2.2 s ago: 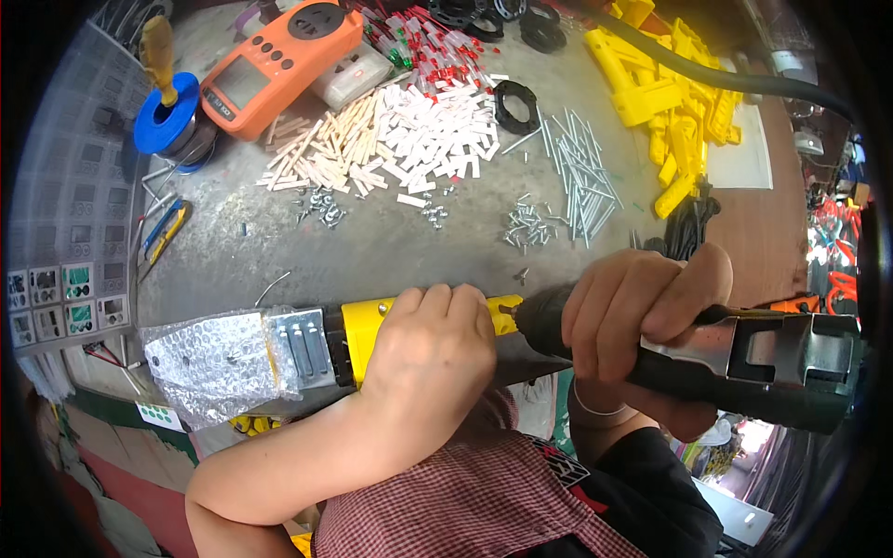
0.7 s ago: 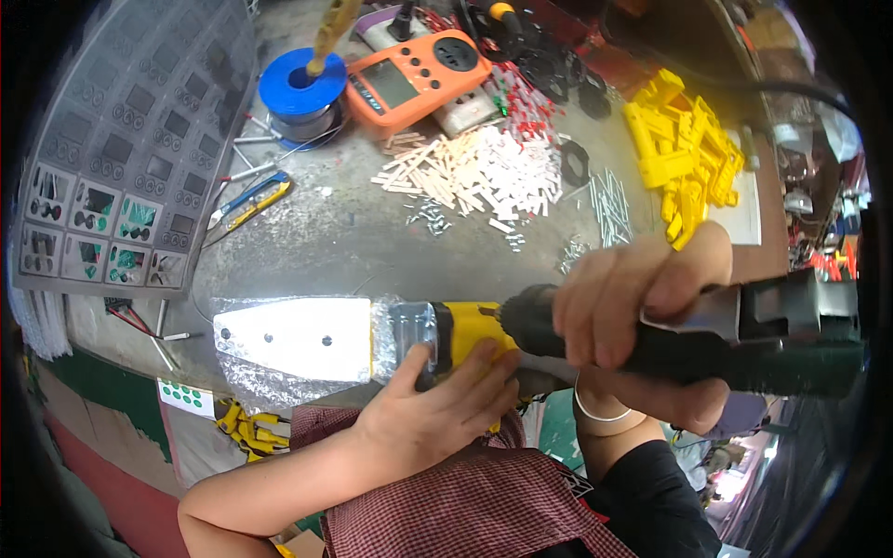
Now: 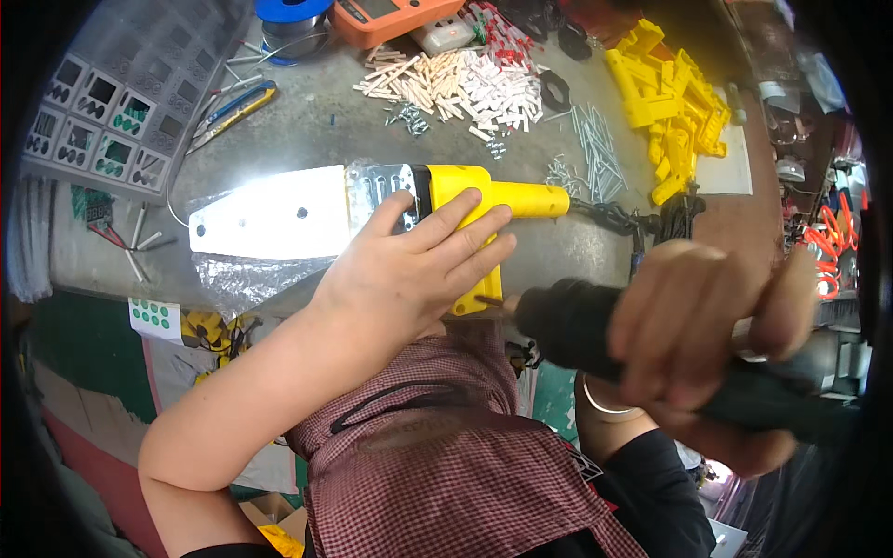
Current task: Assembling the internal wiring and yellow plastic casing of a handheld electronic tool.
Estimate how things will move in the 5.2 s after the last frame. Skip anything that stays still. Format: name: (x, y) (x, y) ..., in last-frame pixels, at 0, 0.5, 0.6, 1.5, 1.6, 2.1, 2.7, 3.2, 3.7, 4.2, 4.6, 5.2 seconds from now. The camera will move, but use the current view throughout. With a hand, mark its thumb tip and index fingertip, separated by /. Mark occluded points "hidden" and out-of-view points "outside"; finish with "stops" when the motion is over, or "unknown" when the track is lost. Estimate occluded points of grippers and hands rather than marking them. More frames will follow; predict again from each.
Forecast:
yellow pipe welding tool with metal plate: (440, 198) (451, 198) (451, 199) (440, 204) (435, 206) (454, 264) (431, 268) (437, 272) (430, 267) (424, 266) (443, 265) (446, 263)
dark green electric screwdriver: (684, 360) (589, 385) (595, 386) (653, 355) (667, 331) (637, 253) (614, 243) (606, 235) (596, 225) (607, 276) (597, 285) (600, 283)
left hand: (441, 322)/(505, 240) (463, 286)/(503, 234) (464, 295)/(504, 240) (472, 299)/(498, 253) (466, 305)/(493, 255) (419, 304)/(410, 210) (411, 307)/(388, 220) (412, 311)/(394, 228) (404, 302)/(387, 215) (402, 310)/(385, 211) (422, 303)/(395, 218) (418, 303)/(400, 217)
right hand: (774, 486)/(812, 339) (637, 445)/(592, 408) (646, 460)/(602, 389) (665, 456)/(650, 365) (651, 438)/(656, 326) (705, 252)/(683, 217) (673, 238)/(646, 208) (675, 215)/(643, 194) (671, 204)/(639, 184) (675, 271)/(647, 238) (672, 275)/(647, 253) (679, 273)/(656, 249)

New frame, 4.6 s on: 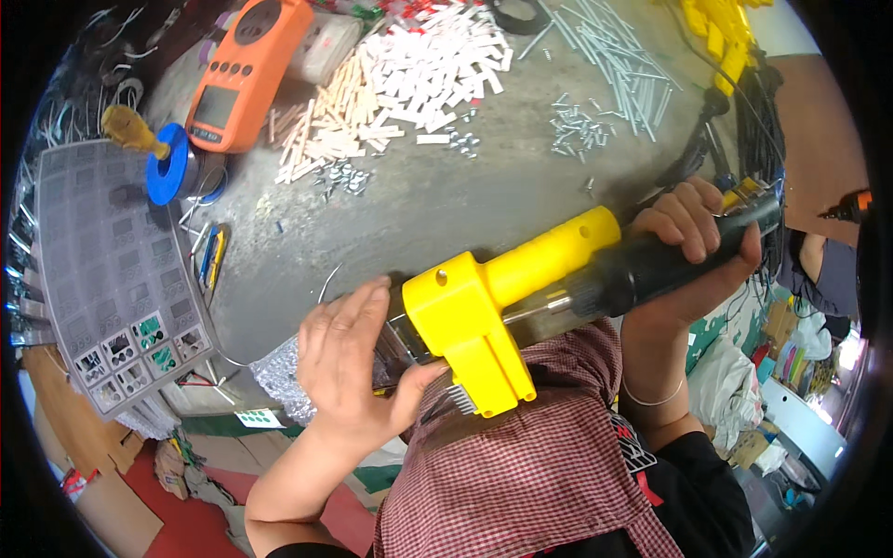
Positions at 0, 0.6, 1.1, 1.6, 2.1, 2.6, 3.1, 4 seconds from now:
yellow pipe welding tool with metal plate: (453, 314) (429, 304) (482, 316) (511, 323) (477, 340) (484, 324) (468, 310) (429, 306)
dark green electric screwdriver: (663, 262) (663, 266) (807, 158) (765, 117) stops
orange pneumatic screwdriver: (854, 206) (854, 206) (854, 206) (854, 206) hidden (664, 178) (651, 202) (654, 203)
left hand: (444, 359)/(380, 293) (441, 358)/(381, 294) (414, 361)/(355, 296) (411, 349)/(353, 286) (404, 355)/(344, 296) (432, 358)/(374, 295) (432, 362)/(373, 301) (436, 369)/(379, 308)
right hand: (762, 230)/(723, 205) (770, 237)/(733, 204) (824, 143)/(770, 111) (803, 148)/(822, 145) unknown

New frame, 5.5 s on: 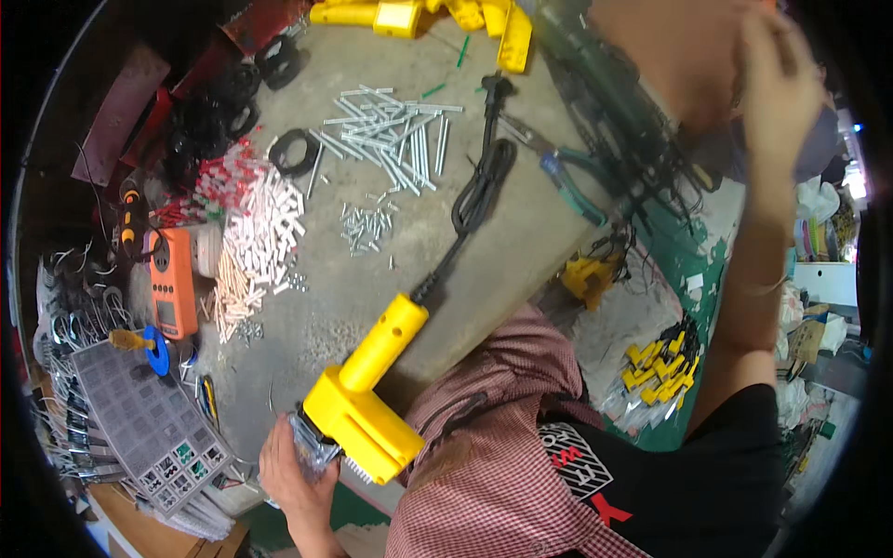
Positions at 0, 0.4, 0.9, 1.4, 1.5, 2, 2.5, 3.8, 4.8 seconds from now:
yellow pipe welding tool with metal plate: (345, 405) (338, 431) (236, 454) (221, 446) (220, 453) (208, 474) (208, 474) (208, 474) (240, 432)
black power cord with plug: (487, 160) (488, 148) (122, 293) (178, 234) (180, 232) (183, 216) (188, 200) stops
small gray display panel sticker: hidden hidden hidden hidden hidden hidden (215, 455) (196, 459) (211, 392)
left hand: (335, 455)/(281, 425) (337, 465)/(302, 447) (272, 461)/(263, 449) (268, 448)/(253, 442) (269, 451)/(253, 446) (223, 463)/(210, 455) (205, 449)/(200, 441) (223, 487)/(197, 505) (288, 457)/(251, 456)
right hand: (670, 33)/(668, 23) (471, 101)/(501, 90) (128, 280)/(126, 247) (169, 231)/(165, 218) (173, 231)/(167, 214) (163, 356)/(155, 353) (206, 440)/(208, 420) (202, 433)/(212, 431) (223, 362)/(243, 356)

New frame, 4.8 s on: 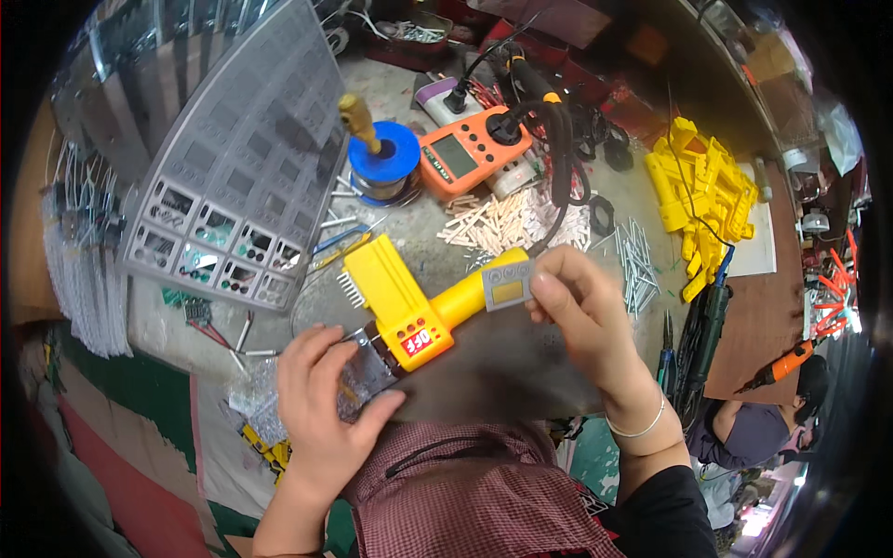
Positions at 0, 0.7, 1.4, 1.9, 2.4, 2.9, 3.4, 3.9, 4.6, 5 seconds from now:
yellow pipe welding tool with metal plate: (410, 328) (409, 330) (413, 308) (410, 321) (418, 349) (503, 405) (535, 381) (537, 384) (538, 378) (542, 376)
dark green electric screwdriver: (705, 339) (705, 339) (705, 339) (705, 339) (705, 339) (705, 339) (715, 319) (716, 337) (658, 338) (657, 342)
black power cord with plug: (554, 146) (554, 146) (554, 146) (547, 160) (657, 222) (674, 348) (679, 323) stops
small gray display panel sticker: (508, 286) (443, 294) (248, 261) stops
left hand: (387, 388)/(349, 351) (413, 387)/(355, 321) (232, 327)/(190, 284) (388, 393)/(335, 322) (392, 405)/(336, 330) (383, 414)/(401, 399) (450, 414)/(455, 366) (481, 417)/(477, 358) (484, 417)/(477, 365) (494, 422)/(470, 369)
right hand: (531, 279)/(529, 291) (473, 295)/(481, 293) (283, 266)/(279, 248) (512, 118)/(505, 107) (659, 139)/(649, 100) (691, 316)/(687, 306) (704, 334)/(726, 319) (767, 352)/(737, 280) (696, 318)/(673, 302) (701, 329)/(671, 314)

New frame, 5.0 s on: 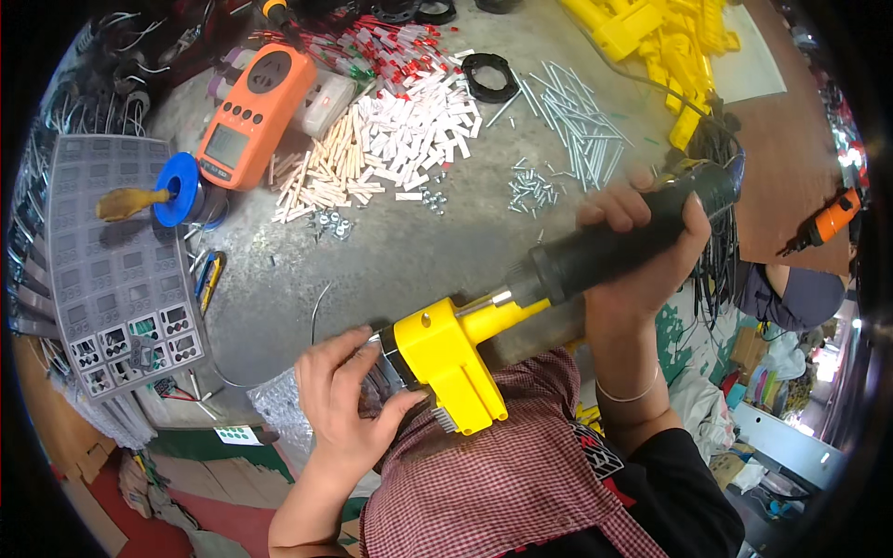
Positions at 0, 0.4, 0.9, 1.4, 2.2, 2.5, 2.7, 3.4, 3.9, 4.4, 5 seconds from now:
yellow pipe welding tool with metal plate: (437, 346) (435, 343) (436, 339) (439, 335) (441, 342) (440, 343) (442, 341) (413, 336) (388, 328) stops
dark green electric screwdriver: (625, 240) (610, 232) (599, 226) (601, 227) (641, 279) (618, 292) (617, 287) (694, 277) (740, 325) (721, 324) (723, 329)
left hand: (431, 394)/(371, 347) (428, 397)/(379, 354) (412, 401)/(364, 357) (412, 403)/(361, 357) (420, 391)/(364, 326) (422, 386)/(364, 327) (425, 386)/(367, 328) (391, 381)/(343, 317) (488, 318)/(480, 283) stops
right hand: (701, 200)/(646, 184) (688, 180)/(636, 177) (677, 168)/(622, 173) (675, 168)/(622, 170) (724, 244)/(673, 217) (693, 247)/(647, 232) (695, 251)/(650, 236) (779, 252)/(732, 206) (787, 381)/(648, 219) (802, 385)/(682, 231) (786, 462)/(724, 293)

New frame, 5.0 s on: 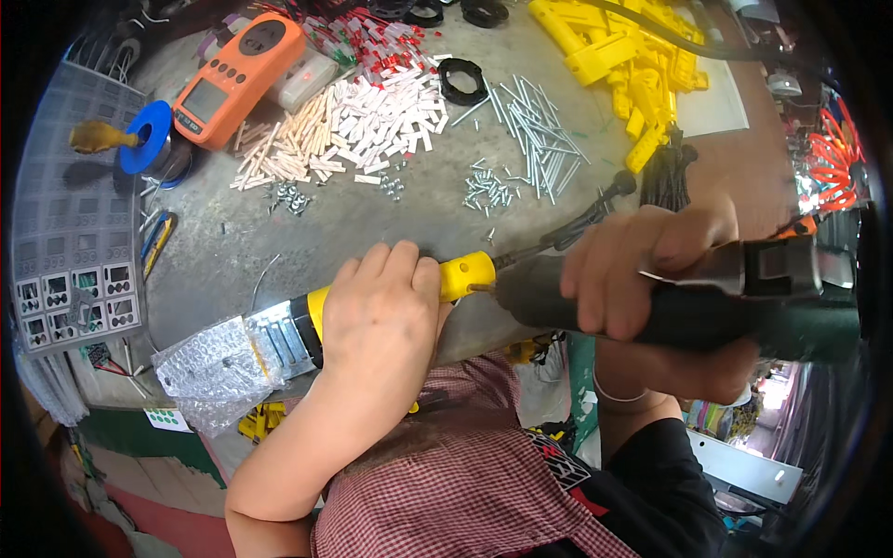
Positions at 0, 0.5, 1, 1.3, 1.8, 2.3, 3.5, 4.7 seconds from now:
yellow pipe welding tool with metal plate: (332, 314) (332, 311) (327, 311) (347, 315) (373, 299) (339, 278) (350, 270) (314, 302)
dark green electric screwdriver: (684, 300) (596, 371) (620, 339) hidden (130, 487) outside outside (656, 183)
left hand: (434, 313)/(431, 277) (437, 309)/(433, 277) (435, 351)/(426, 285) (400, 399)/(409, 369) (414, 384)/(423, 357) (383, 383)/(397, 312) (412, 361)/(409, 317) (291, 343)/(261, 264)
right hand: (773, 413)/(684, 258) (662, 386)/(637, 308) (781, 424)/(769, 228) unknown

